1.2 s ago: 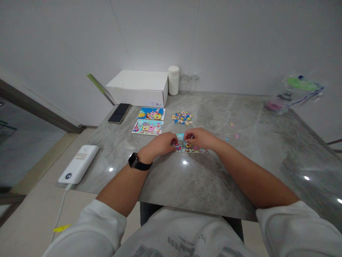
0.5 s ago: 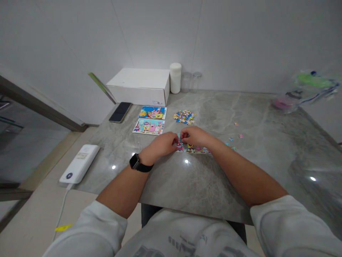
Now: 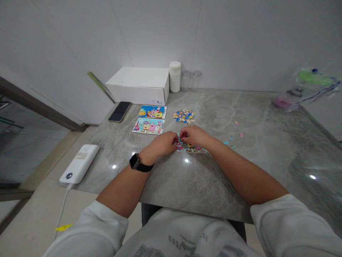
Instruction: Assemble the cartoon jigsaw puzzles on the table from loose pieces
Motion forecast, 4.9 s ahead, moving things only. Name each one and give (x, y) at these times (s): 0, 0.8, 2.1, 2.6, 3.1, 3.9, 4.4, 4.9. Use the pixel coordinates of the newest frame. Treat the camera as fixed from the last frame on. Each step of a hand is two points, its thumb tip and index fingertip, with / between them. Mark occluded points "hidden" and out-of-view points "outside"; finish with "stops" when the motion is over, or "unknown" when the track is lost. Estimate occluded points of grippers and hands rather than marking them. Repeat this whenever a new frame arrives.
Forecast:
left hand: (176, 146)/(176, 143) (176, 147)/(177, 143) (177, 146)/(179, 144) (177, 145)/(177, 143) (176, 147)/(179, 143) (179, 149)/(179, 144) (180, 149)/(180, 144) (181, 145)/(181, 138)
right hand: (183, 139)/(181, 139) (186, 133)/(184, 134) (183, 141)/(181, 140) (183, 141)/(182, 140) (186, 143)/(185, 142) (186, 152)/(186, 152) (186, 153)/(186, 153) (207, 140)/(205, 139)

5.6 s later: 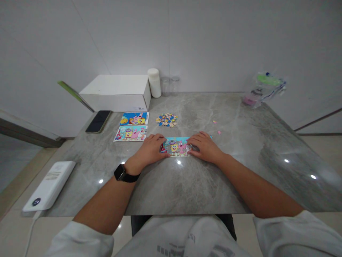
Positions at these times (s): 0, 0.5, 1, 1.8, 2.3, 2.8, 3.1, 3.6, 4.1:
pink puzzle piece: (219, 133) (219, 133) (219, 133) (219, 133) (219, 133) (218, 135) (216, 131) (184, 141) (181, 146)
right hand: (189, 152)/(186, 146) (188, 151)/(188, 150) (197, 137)/(195, 137) (218, 135)/(218, 134) (218, 136)/(218, 136) (219, 140)/(218, 139) (216, 135)/(215, 135) (183, 143)/(186, 140) (180, 147)/(181, 146)

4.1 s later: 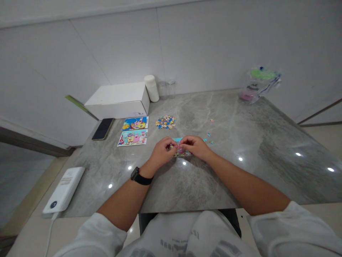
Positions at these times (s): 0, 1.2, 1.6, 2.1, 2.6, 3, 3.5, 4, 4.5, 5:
teal puzzle piece: (212, 143) (212, 143) (212, 143) (212, 143) (212, 143) (212, 143) (213, 141) (200, 143) (178, 137) (176, 138)
left hand: (176, 147)/(176, 148) (178, 151)/(179, 149) (181, 153)/(182, 151) (180, 153)/(181, 151) (181, 153)/(183, 153) (180, 151)/(183, 149) (167, 141)/(171, 139) (162, 135)/(164, 132) (174, 142)/(174, 141) (174, 142)/(173, 145)
right hand: (178, 147)/(180, 146) (185, 147)/(183, 147) (185, 148)/(182, 149) (185, 149)/(183, 149) (186, 146)/(183, 145) (208, 124)/(206, 123) (214, 143)/(212, 141) (200, 144)/(201, 143) (179, 140)/(180, 136) (179, 140)/(178, 137)

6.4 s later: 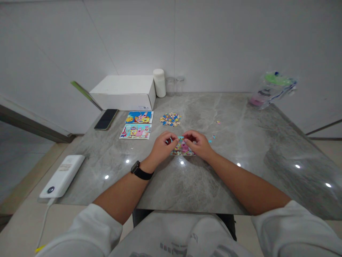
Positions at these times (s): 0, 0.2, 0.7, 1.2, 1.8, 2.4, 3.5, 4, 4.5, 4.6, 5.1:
teal puzzle piece: (182, 138) (181, 138) (183, 139) (185, 137) (185, 136) (184, 137) (171, 138) (171, 138) (172, 142) (172, 143) (171, 145)
left hand: (178, 140)/(177, 142) (178, 142)/(177, 144) (171, 142)/(175, 140) (161, 136)/(166, 132) (167, 136)/(169, 136) (168, 137)/(170, 136) (167, 149)/(168, 145) (167, 149)/(169, 146) stops
right hand: (184, 140)/(182, 138) (184, 141)/(183, 141) (184, 143)/(182, 143) (187, 138)/(185, 137) (187, 136)/(186, 136) (186, 139)/(184, 138) (175, 143)/(170, 139) (175, 142)/(171, 139) (178, 145)/(175, 144) (177, 146)/(174, 146) (177, 146)/(174, 148)

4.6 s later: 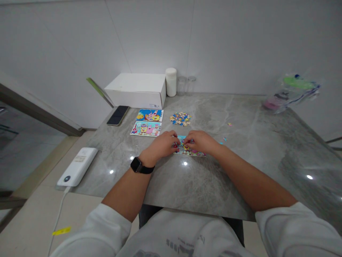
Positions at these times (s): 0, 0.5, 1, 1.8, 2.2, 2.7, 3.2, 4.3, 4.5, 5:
light blue puzzle piece: (220, 143) (220, 143) (220, 142) (221, 142) (222, 143) (198, 130) (191, 138) stops
left hand: (178, 148)/(180, 146) (178, 148)/(180, 146) (178, 144)/(181, 144) (181, 136)/(180, 135) (182, 136)/(182, 135) (183, 134)/(183, 135) (187, 138)/(186, 139) (186, 137)/(185, 138) (188, 140)/(187, 141) (186, 138)/(186, 140)
right hand: (187, 145)/(184, 145) (186, 146)/(183, 148) (191, 135)/(188, 136) (223, 144)/(219, 143) (225, 145)/(223, 146) (198, 133)/(198, 132) (193, 139)/(192, 138) stops

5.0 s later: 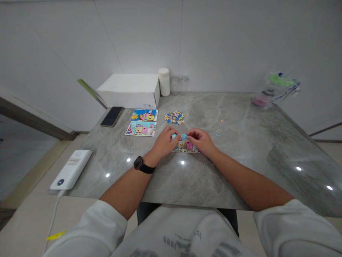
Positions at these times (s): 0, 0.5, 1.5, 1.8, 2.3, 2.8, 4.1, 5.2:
light blue puzzle piece: (184, 136) (181, 137) (178, 144) (178, 144) (178, 144) (177, 144) hidden hidden
blue patterned puzzle piece: (218, 135) (218, 135) (218, 135) (218, 135) (218, 135) (218, 135) (216, 134) (191, 137)
left hand: (180, 136)/(180, 138) (177, 136)/(177, 137) (175, 142)/(176, 145) (176, 144)/(178, 144) (175, 145)/(177, 144) (172, 138)/(176, 139) (172, 135)/(175, 132) (186, 140)/(185, 142)
right hand: (186, 137)/(187, 136) (184, 145)/(180, 137) (183, 152)/(182, 152) (182, 152)/(181, 153) (182, 152)/(181, 152) (182, 152)/(181, 152) (216, 137)/(218, 136) (193, 137)/(191, 136)

